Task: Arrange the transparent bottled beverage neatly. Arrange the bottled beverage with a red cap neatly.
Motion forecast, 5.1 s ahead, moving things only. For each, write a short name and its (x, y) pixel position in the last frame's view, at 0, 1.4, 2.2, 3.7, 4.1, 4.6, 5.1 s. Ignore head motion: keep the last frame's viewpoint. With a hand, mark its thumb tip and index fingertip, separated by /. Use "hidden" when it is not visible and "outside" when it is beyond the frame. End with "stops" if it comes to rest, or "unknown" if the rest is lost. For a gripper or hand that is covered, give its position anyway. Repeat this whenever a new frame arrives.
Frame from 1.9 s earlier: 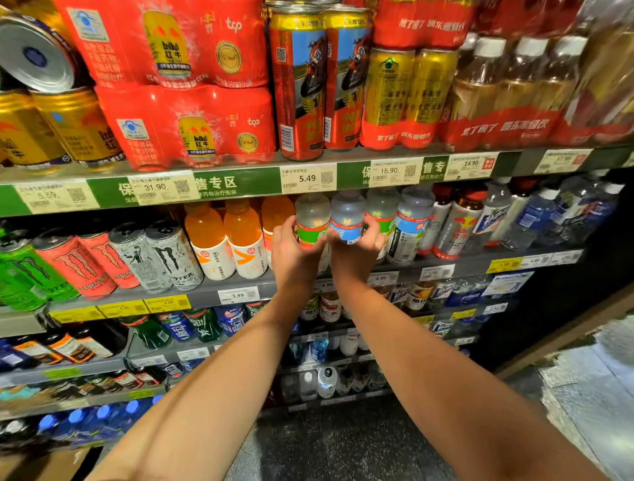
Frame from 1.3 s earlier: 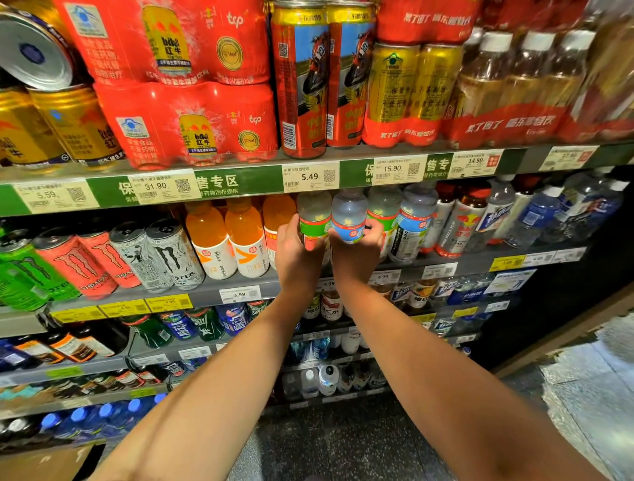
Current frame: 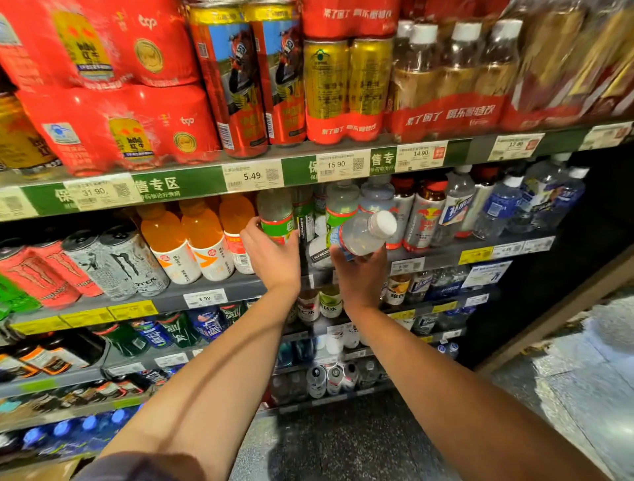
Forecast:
clear bottle with blue and white label: (355, 238) (371, 231) (339, 216) (338, 222) stops
clear bottle with green label: (341, 210) (313, 222) (305, 222) (307, 227) stops
silver bottle with red cap: (425, 216) (425, 216) (425, 216) (425, 216) (429, 211) (432, 210) (440, 209)
left hand: (296, 231)/(260, 222) (331, 233)/(299, 224) (318, 239)/(285, 219) (414, 238)/(395, 220) (402, 233)/(384, 215) (403, 224)/(382, 207) (409, 225)/(380, 205)
right hand: (332, 241)/(362, 231) (352, 242)/(378, 224) (327, 227)/(352, 216) (423, 226)/(444, 218) (417, 220)/(444, 210) (414, 225)/(442, 213) (422, 226)/(444, 219)

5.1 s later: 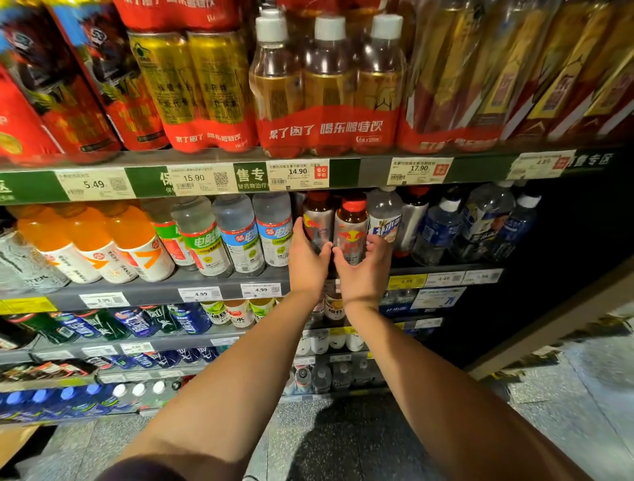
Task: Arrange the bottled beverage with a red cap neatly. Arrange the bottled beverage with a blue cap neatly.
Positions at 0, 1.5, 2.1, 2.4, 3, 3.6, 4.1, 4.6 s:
silver bottle with red cap: (411, 221) (411, 221) (411, 221) (411, 221) (409, 210) (415, 228) (385, 221) (371, 224)
clear bottle with white cap: (384, 220) (384, 222) (384, 229) (382, 223) (377, 232) (365, 246) (340, 248) (354, 257)
left hand: (328, 243)/(300, 218) (370, 247)/(362, 239) (400, 242)/(380, 224) (402, 234)/(372, 220) (401, 242)/(363, 228) (391, 258)/(356, 247) (365, 256)/(331, 250) (379, 269)/(340, 255)
right hand: (335, 247)/(365, 240) (373, 244)/(405, 228) (390, 249)/(401, 236) (411, 244)/(418, 224) (387, 216)/(419, 209) (393, 238)/(423, 224) (368, 233)/(392, 217) (374, 245)/(394, 227)

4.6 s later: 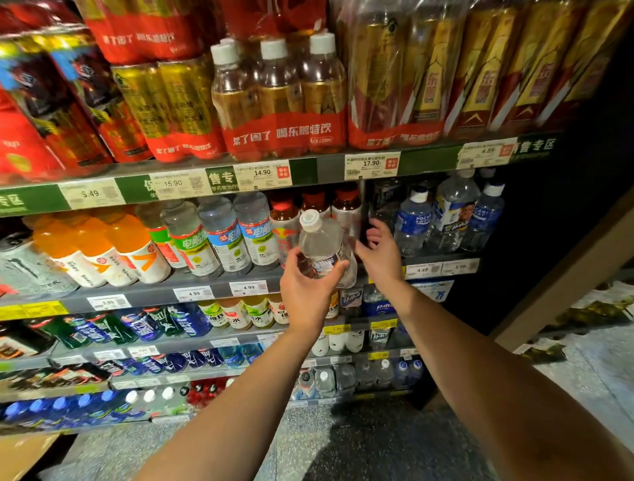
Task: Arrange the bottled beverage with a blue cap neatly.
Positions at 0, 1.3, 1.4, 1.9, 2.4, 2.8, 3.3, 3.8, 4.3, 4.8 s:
clear bottle with white cap: (326, 250) (377, 216) (377, 216) stops
blue-label bottle with blue and white cap: (413, 223) (415, 218) (413, 218) (432, 227) (489, 259) (516, 261) (502, 255) (494, 235) (469, 217) (449, 215)
large clear bottle with portrait label: (453, 211) (453, 211) (453, 211) (453, 211) (453, 211) (452, 205) (449, 206) (425, 216) (420, 212) (415, 213)
left hand: (346, 259)/(312, 249) (403, 227)/(366, 215) (402, 226)/(368, 221) (394, 241)/(370, 232) (446, 237)/(422, 223) (475, 227)/(428, 206) (471, 220)/(436, 208) (449, 228)/(412, 215) (443, 226)/(404, 212) (439, 228)/(404, 217)
right hand: (349, 240)/(369, 222) (400, 234)/(429, 221) (398, 235)/(429, 222) (404, 238)/(438, 225) (462, 268)/(493, 259) (490, 275)/(524, 256) (482, 269)/(506, 249) (474, 250)/(497, 232) (451, 230)/(476, 215) (436, 230)/(466, 214)

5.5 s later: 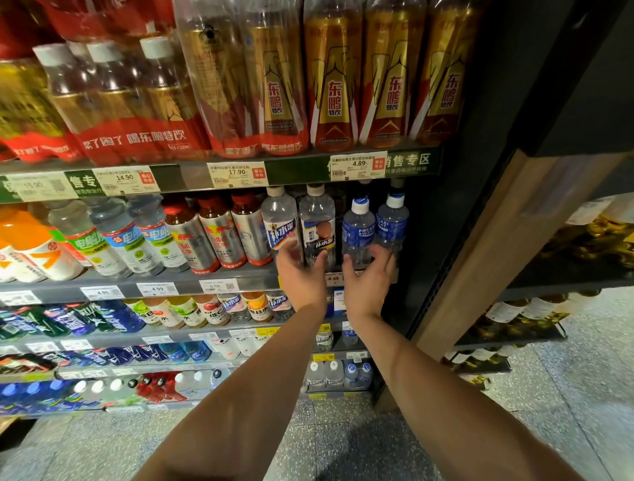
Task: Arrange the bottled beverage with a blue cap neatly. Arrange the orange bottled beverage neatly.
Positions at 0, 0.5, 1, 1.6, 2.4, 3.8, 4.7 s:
orange drink bottle: (258, 305) (258, 305) (258, 305) (258, 305) (254, 300) (208, 323) (185, 328)
clear bottle with blue lettered label: (280, 303) (280, 303) (280, 303) (280, 303) (279, 300) (261, 296) (258, 289)
left hand: (325, 251)/(298, 241) (232, 317)/(213, 309) (190, 360)/(176, 345) (247, 326)/(232, 306) (260, 314)/(241, 300) (212, 330)/(192, 314) (190, 334)/(171, 316)
right hand: (346, 256)/(368, 248) (270, 305)/(286, 297) (222, 334)/(256, 327) (255, 314)/(283, 296) (262, 310)/(288, 295) (247, 305)/(263, 297) (216, 297)/(253, 292)

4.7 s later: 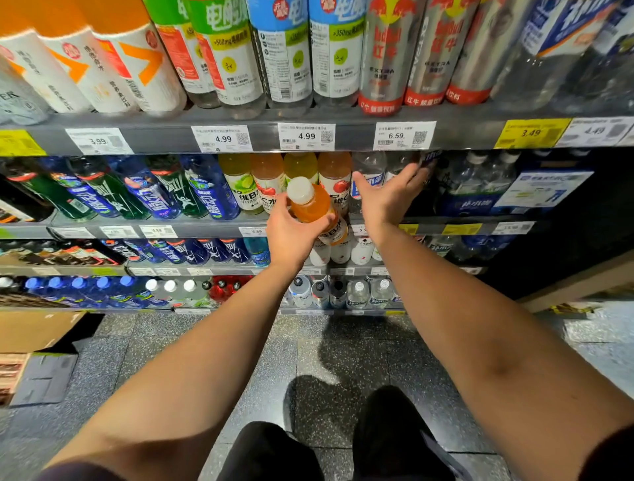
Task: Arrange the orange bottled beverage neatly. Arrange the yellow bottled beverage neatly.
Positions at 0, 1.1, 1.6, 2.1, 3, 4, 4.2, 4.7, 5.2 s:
orange drink bottle: (316, 209) (331, 205) (330, 205) (354, 188) (363, 179) stops
clear bottle with blue lettered label: (401, 169) (437, 183) stops
clear bottle with blue lettered label: (369, 177) (369, 177) (376, 178) (403, 180) stops
yellow drink bottle: (300, 167) (300, 167) (300, 167) (300, 167) (300, 167) (300, 167) (298, 181) (298, 182) (323, 197)
left hand: (336, 213)/(301, 190) (350, 207)/(317, 186) (349, 208)/(314, 188) (378, 190)/(338, 175) (385, 185)/(347, 172) (257, 208)/(241, 190) (263, 197)/(239, 171) (277, 190)/(254, 179) (284, 195)/(263, 186)
right hand: (356, 171)/(404, 168) (390, 181)/(417, 167) (357, 179)/(388, 177) (386, 189)/(422, 174) (395, 190)/(420, 170) (288, 198)/(323, 179) (286, 188)/(321, 165) (282, 183)/(314, 166) (312, 202)/(351, 189)

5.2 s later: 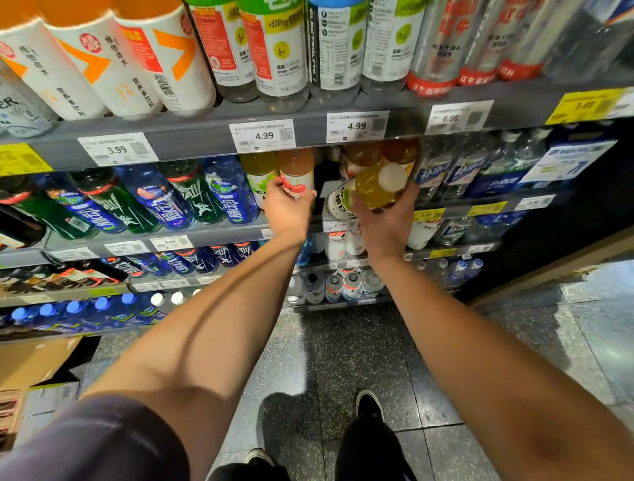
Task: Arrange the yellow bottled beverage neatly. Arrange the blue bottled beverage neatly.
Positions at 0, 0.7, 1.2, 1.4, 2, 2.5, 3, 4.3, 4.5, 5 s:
yellow drink bottle: (366, 190) (406, 205) (309, 192) (294, 179) (284, 176) (260, 182) stops
peach drink bottle: (296, 177) (329, 173) stops
blue bottle with blue cap: (231, 189) (231, 189) (231, 189) (231, 189) (231, 189) (231, 189) (228, 184) (257, 211) (259, 213) (265, 217)
dark green bottle: (195, 192) (195, 192) (195, 192) (195, 192) (195, 192) (195, 192) (191, 191) (193, 183) (193, 180) (195, 178)
left hand: (314, 192)/(289, 184) (342, 194)/(316, 179) (282, 201)/(265, 189) (263, 204)/(249, 192) (241, 211)/(229, 203) (201, 221)/(184, 209) (198, 203)/(168, 185) (201, 212)/(182, 187) (209, 201)/(184, 186) (203, 187)/(175, 184)
right hand: (354, 196)/(393, 179) (394, 205)/(432, 194) (298, 200)/(334, 178) (283, 185)/(318, 161) (279, 170)/(304, 171) (215, 204)/(248, 186) (198, 191)/(241, 167) (232, 219)/(274, 214) (232, 220)/(273, 210) (244, 228)/(279, 221)

